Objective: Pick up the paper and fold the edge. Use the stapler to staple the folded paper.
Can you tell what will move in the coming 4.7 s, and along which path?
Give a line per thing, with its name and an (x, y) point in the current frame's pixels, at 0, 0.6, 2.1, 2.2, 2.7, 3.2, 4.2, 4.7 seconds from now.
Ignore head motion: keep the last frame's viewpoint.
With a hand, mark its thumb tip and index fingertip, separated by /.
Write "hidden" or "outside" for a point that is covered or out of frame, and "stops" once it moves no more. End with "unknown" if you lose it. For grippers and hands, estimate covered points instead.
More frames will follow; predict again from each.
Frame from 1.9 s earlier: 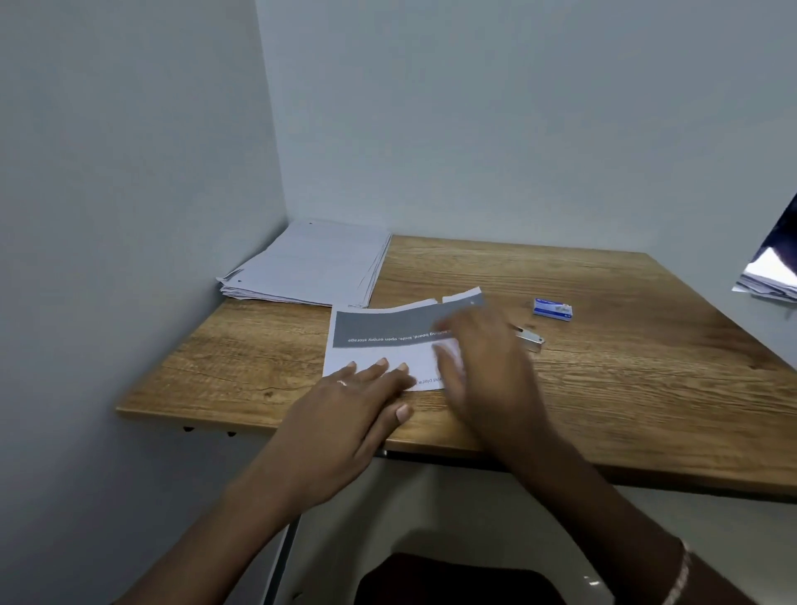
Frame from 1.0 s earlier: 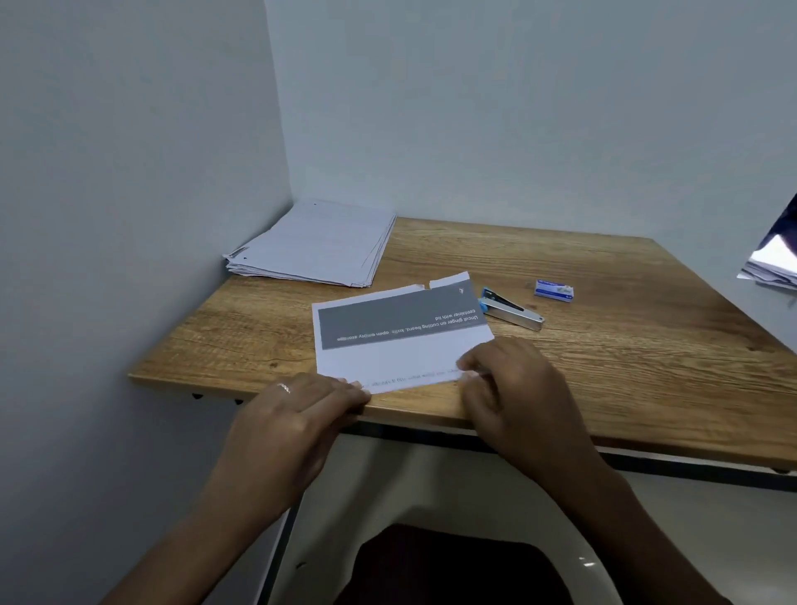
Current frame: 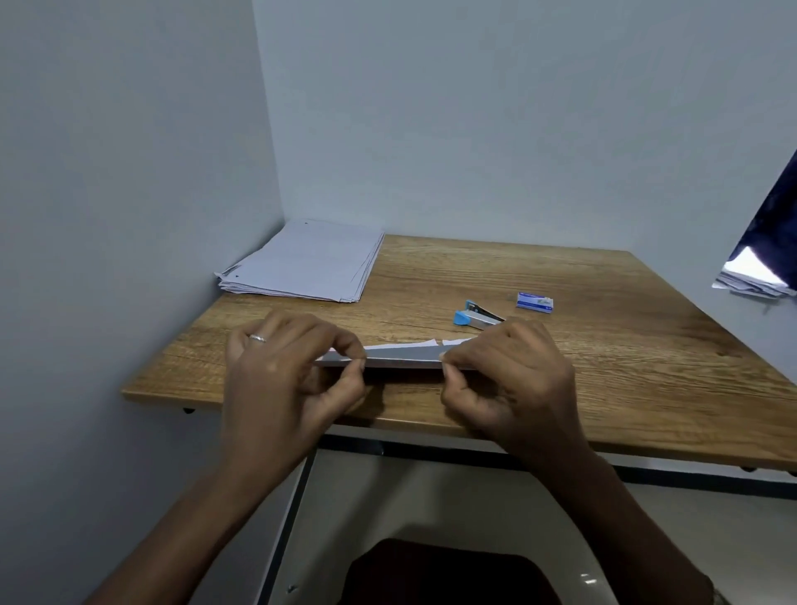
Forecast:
folded printed paper with grey band: (405, 354) (410, 309) (422, 230) (430, 222) (443, 225) (467, 214) (452, 206) (465, 197)
small metal stapler with blue tips: (478, 317) (478, 317) (471, 304) (471, 302) (489, 254) (494, 242) (475, 260) (469, 257)
left hand: (354, 357)/(351, 363) (299, 294)/(296, 300) (392, 254)/(390, 249) (400, 248)/(398, 244) (423, 262)/(417, 250) (460, 279)/(456, 248) (455, 261)/(447, 249) (458, 263)/(449, 253)
right hand: (459, 356)/(459, 368) (518, 275)/(515, 273) (459, 317)/(470, 310) (461, 315)/(470, 308) (489, 253)/(474, 262) (493, 240)/(471, 240) (473, 259)/(450, 274) (468, 270)/(457, 279)

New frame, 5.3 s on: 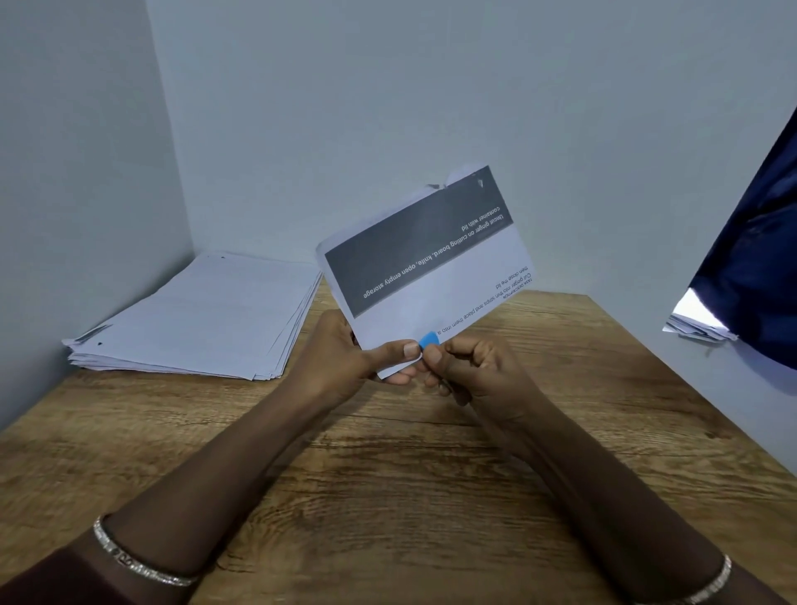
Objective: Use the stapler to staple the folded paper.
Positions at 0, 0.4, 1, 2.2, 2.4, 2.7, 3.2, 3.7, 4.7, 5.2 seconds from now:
folded printed paper with grey band: (427, 264) (388, 268) (395, 313) (407, 348) (404, 352) (408, 348) (422, 333) (427, 291) (408, 255) (418, 253)
small metal stapler with blue tips: (442, 362) (489, 334) (470, 344) (476, 335) (472, 336) (477, 335) (481, 336) (456, 352) (437, 360) (438, 355)
left hand: (415, 345)/(412, 321) (395, 331)/(383, 314) (360, 270)/(322, 267) (410, 337)/(399, 310) (418, 338)/(396, 310) (404, 327)/(399, 309) (409, 313)/(423, 389) (400, 346)/(394, 332) (404, 335)/(402, 321) (411, 336)/(407, 325)
right hand: (426, 348)/(418, 365) (436, 342)/(458, 332) (441, 340)/(442, 327) (430, 338)/(439, 320) (428, 341)/(437, 323) (431, 340)/(442, 322) (439, 333)/(440, 324) (426, 353)/(422, 337) (415, 354)/(409, 330) (423, 353)/(417, 331)

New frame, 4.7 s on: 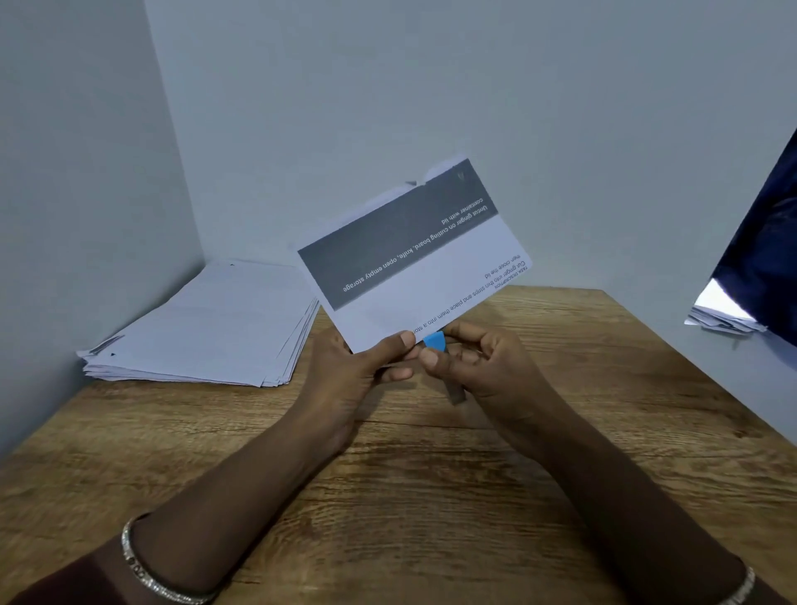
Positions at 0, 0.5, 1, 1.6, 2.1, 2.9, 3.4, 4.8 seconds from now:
folded printed paper with grey band: (411, 254) (421, 252) (429, 261) (395, 283) (393, 320) (417, 354) (421, 352) (387, 277)
small metal stapler with blue tips: (443, 361) (445, 356) (449, 359) (503, 327) (469, 342) (469, 340) (473, 339) (484, 365)
left hand: (409, 336)/(407, 321) (417, 337)/(413, 326) (419, 345)/(419, 328) (401, 337)/(387, 310) (335, 266)/(346, 291) (409, 335)/(413, 344) (419, 339)/(416, 345) (397, 331)/(385, 314)
right hand: (421, 355)/(414, 331) (429, 354)/(423, 332) (429, 350)/(427, 351) (457, 324)/(470, 324) (433, 339)/(437, 326) (430, 341)/(434, 341) (435, 339)/(440, 339) (448, 323)/(458, 341)

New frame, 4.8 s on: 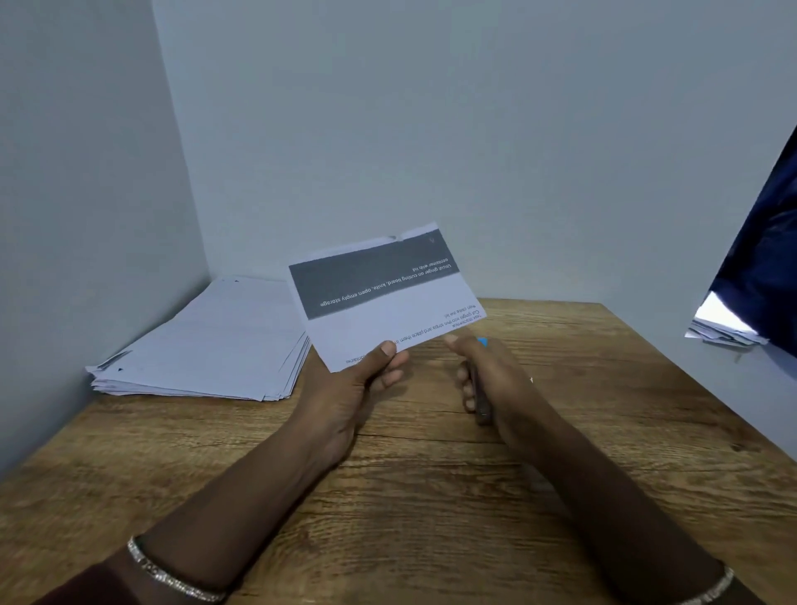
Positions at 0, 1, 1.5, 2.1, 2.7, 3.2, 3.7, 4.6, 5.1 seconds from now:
folded printed paper with grey band: (385, 294) (416, 277) (428, 284) (392, 296) (400, 321) (412, 363) (409, 369) (350, 377) (347, 396)
small metal stapler with blue tips: (481, 379) (437, 370) (443, 371) (494, 347) (477, 352) (477, 350) (475, 350) (575, 391) (559, 380)
left hand: (394, 346)/(383, 330) (414, 351)/(407, 337) (419, 354)/(417, 344) (400, 346)/(394, 340) (427, 342)/(352, 274) (395, 339)/(400, 342) (393, 337)/(400, 353) (348, 412)/(357, 422) (427, 407)/(409, 407)
right hand: (445, 339)/(455, 356) (423, 364)/(413, 352) (426, 360)/(419, 364) (452, 348)/(473, 356) (437, 346)/(440, 348) (435, 349)/(437, 358) (429, 355)/(436, 363) (551, 397)/(556, 380) (539, 394)/(559, 379)

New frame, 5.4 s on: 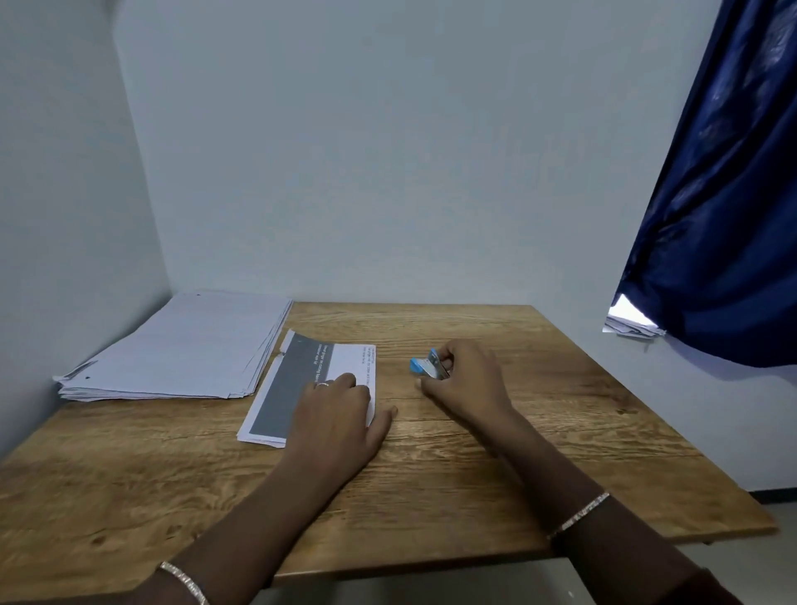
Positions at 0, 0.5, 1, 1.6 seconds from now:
small metal stapler with blue tips: (430, 365) (433, 364) (462, 364) (410, 373)
left hand: (393, 400)/(363, 407) (396, 393)/(368, 410) (382, 396)/(361, 407) (364, 365)/(355, 371)
right hand: (421, 380)/(434, 368) (425, 370)/(444, 361) (461, 372)/(473, 361) (397, 373)/(423, 377)

